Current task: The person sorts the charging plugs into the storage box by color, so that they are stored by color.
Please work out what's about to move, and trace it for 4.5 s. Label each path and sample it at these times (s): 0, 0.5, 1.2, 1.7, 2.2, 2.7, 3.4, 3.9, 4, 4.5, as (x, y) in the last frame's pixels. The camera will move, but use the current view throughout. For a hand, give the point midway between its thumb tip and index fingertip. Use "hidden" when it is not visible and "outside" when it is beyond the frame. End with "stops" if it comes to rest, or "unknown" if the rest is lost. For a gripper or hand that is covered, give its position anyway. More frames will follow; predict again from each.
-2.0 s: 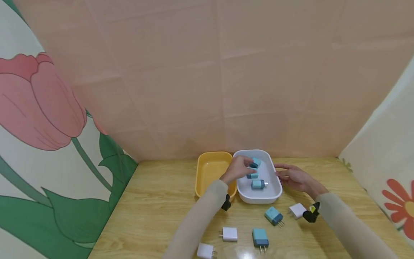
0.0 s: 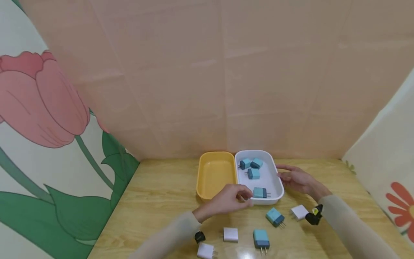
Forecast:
left hand: (261, 202) (263, 216) (265, 233) (269, 241) (269, 246) (267, 247) (269, 239) stops

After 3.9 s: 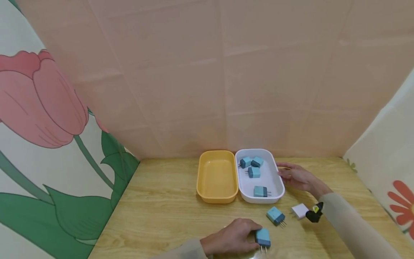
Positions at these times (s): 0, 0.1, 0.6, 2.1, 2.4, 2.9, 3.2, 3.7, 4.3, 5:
blue two-tone charger plug: (263, 237) (262, 238) (262, 239) (252, 208) (250, 203) (247, 196) (245, 188) (244, 179) (245, 175) (249, 176)
left hand: (271, 238) (270, 238) (269, 238) (258, 209) (256, 204) (253, 196) (251, 189) (251, 180) (251, 176) (255, 176)

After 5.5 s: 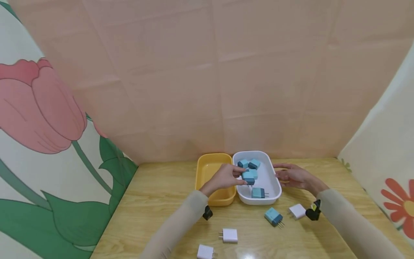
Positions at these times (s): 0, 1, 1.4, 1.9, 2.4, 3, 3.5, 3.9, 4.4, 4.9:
left hand: (255, 178) (255, 175) (256, 174) (255, 173) (252, 178) (253, 183) (260, 193) (263, 202) (270, 214) (277, 218)

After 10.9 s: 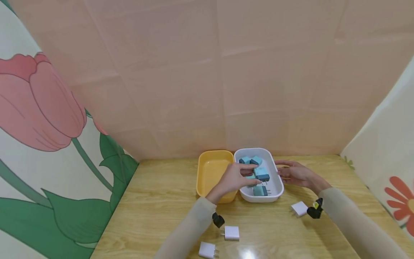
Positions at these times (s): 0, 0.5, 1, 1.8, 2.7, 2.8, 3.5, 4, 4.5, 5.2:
left hand: (268, 175) (268, 168) (267, 167) (268, 167) (268, 171) (269, 171) (265, 166) (255, 159) (240, 159) (211, 160)

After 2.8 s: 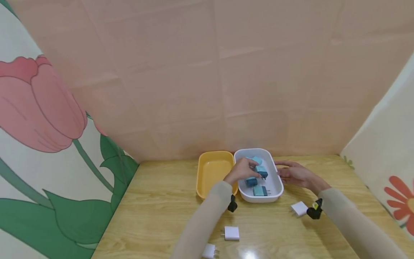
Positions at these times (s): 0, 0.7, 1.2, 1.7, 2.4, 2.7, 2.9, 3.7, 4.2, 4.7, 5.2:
blue two-tone charger plug: (261, 171) (263, 179) stops
left hand: (269, 171) (265, 166) (254, 160) (240, 160) (211, 160) (205, 162) (202, 164) (198, 168) (201, 169) (204, 170) (206, 170)
right hand: (282, 168) (282, 168) (283, 168) (283, 168) (286, 171) (291, 171) (295, 175) (302, 193) (307, 203) (309, 204) (310, 205)

